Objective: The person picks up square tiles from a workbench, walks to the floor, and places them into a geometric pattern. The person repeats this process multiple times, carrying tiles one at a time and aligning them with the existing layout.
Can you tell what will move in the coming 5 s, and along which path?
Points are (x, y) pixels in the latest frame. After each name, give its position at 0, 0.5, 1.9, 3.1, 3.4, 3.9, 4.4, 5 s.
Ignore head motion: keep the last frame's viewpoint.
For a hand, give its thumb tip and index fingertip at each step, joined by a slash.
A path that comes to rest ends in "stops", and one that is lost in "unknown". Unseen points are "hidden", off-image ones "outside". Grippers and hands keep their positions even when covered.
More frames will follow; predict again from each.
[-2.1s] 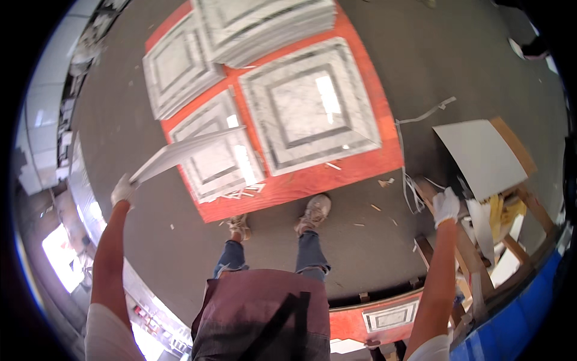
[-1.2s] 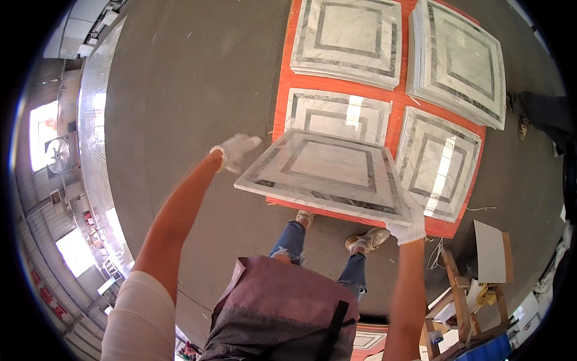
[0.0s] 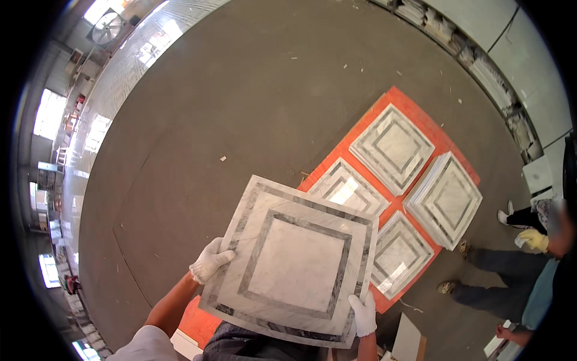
white marble tile with grey square borders: (296, 265) (166, 308) (87, 262) (70, 250) (71, 258) (70, 271) (73, 287) (77, 302)
left hand: (235, 254)/(236, 245) (145, 324)/(145, 306) (96, 300)/(102, 301) (75, 274)/(80, 277) (76, 278)/(80, 281) (76, 289)/(79, 291) (77, 299)/(81, 301) (82, 314)/(85, 316)
right hand: (352, 296)/(356, 291) (236, 329)/(233, 297) (79, 223)/(82, 218) (65, 227)/(66, 226) (65, 238)/(67, 237) (64, 254)/(65, 253) (67, 273)/(68, 272) (71, 291)/(72, 290)

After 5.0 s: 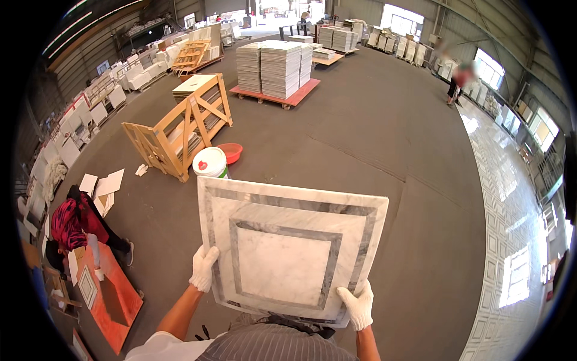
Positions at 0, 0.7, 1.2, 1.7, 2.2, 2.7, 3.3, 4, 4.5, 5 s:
white marble tile with grey square borders: (282, 266) (342, 141) (357, 95) (371, 78) (373, 66) (378, 58) (389, 54) (397, 52) (405, 51) (407, 47)
left hand: (214, 252)/(216, 244) (297, 134)/(292, 138) (325, 88)/(324, 91) (347, 70)/(345, 72) (353, 61)/(352, 63) (360, 52)/(359, 54) (375, 47)/(374, 50) (384, 46)/(383, 48) (395, 45)/(393, 46) (397, 43)/(396, 44)
right hand: (339, 289)/(348, 281) (382, 152)/(384, 150) (386, 104)/(388, 104) (391, 86)/(393, 87) (391, 70)/(392, 72) (393, 61)/(395, 63) (401, 58)/(402, 60) (406, 56)/(408, 57) (414, 55)/(414, 56) (415, 51)/(416, 52)

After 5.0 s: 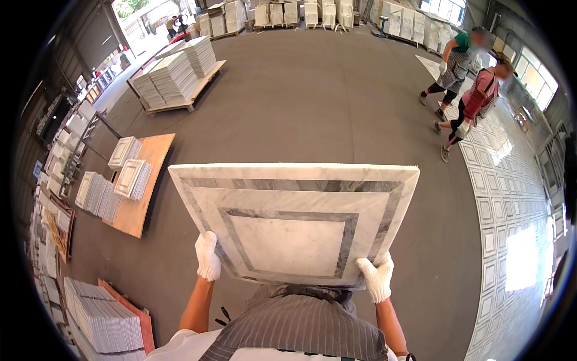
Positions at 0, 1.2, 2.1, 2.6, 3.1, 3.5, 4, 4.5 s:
white marble tile with grey square borders: (288, 245) (368, 72) (400, 45) (417, 40) (430, 42) (437, 43) (446, 50) (455, 63)
left hand: (213, 235)/(217, 229) (330, 64)/(328, 68) (378, 35)/(378, 38) (399, 31)/(398, 33) (416, 33)/(415, 35) (425, 35)/(425, 37) (439, 42)/(437, 43) (450, 54)/(448, 55)
right hand: (358, 261)/(368, 249) (399, 81)/(400, 82) (420, 52)/(422, 55) (432, 48)/(433, 49) (442, 49)/(443, 51) (447, 50)/(448, 53) (453, 55)/(453, 58) (460, 70)/(459, 72)

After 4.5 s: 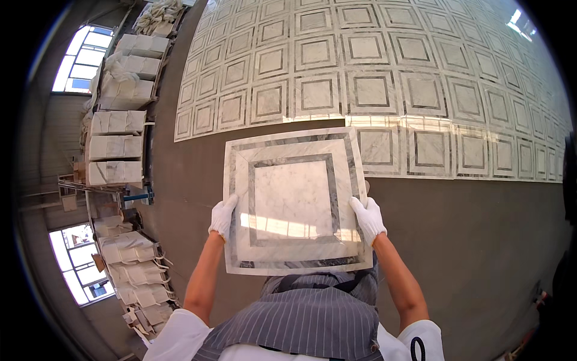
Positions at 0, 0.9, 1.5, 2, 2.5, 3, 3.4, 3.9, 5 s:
white marble tile with grey square borders: (292, 199) (320, 158) (312, 154) (316, 149) (317, 149) (320, 150) (319, 149) (319, 151) (317, 147)
left hand: (235, 198)/(238, 203) (285, 153)/(286, 158) (287, 154)/(287, 159) (292, 150)/(291, 155) (294, 149)/(293, 155) (296, 150)/(289, 156) (295, 140)/(292, 142) (292, 146)/(288, 146) (308, 185)/(310, 184)
right hand: (354, 199)/(357, 206) (362, 162)/(365, 171) (342, 155)/(345, 161) (343, 151)/(346, 156) (344, 151)/(351, 157) (343, 172)/(341, 179) (333, 176)/(330, 186) (331, 176)/(329, 185) (278, 138)/(277, 139)

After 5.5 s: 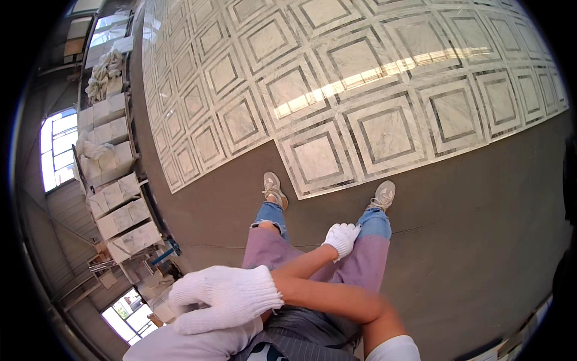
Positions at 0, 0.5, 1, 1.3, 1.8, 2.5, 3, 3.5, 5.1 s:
left hand: (351, 237)/(357, 227) (398, 274)/(400, 269) (248, 285)/(250, 278) (258, 275)/(262, 272) unknown

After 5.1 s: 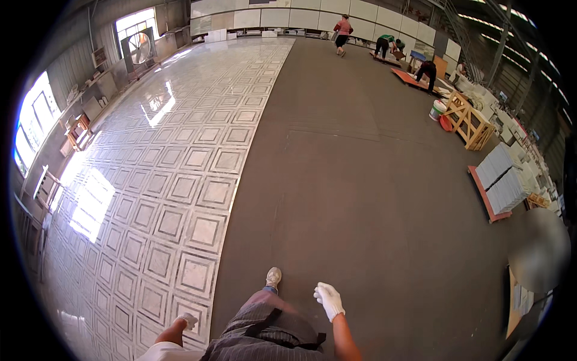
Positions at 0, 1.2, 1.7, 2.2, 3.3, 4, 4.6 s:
left hand: (198, 321)/(199, 321) (279, 154)/(279, 156) (333, 96)/(331, 100) (329, 97)/(327, 100) (342, 70)/(341, 72) (342, 57)/(340, 58) (349, 50)/(348, 52)
right hand: (321, 288)/(320, 285) (362, 123)/(361, 126) (363, 147)/(363, 150) (375, 108)/(375, 110) (369, 86)/(370, 88) (350, 36)/(349, 35) (356, 40)/(354, 38)

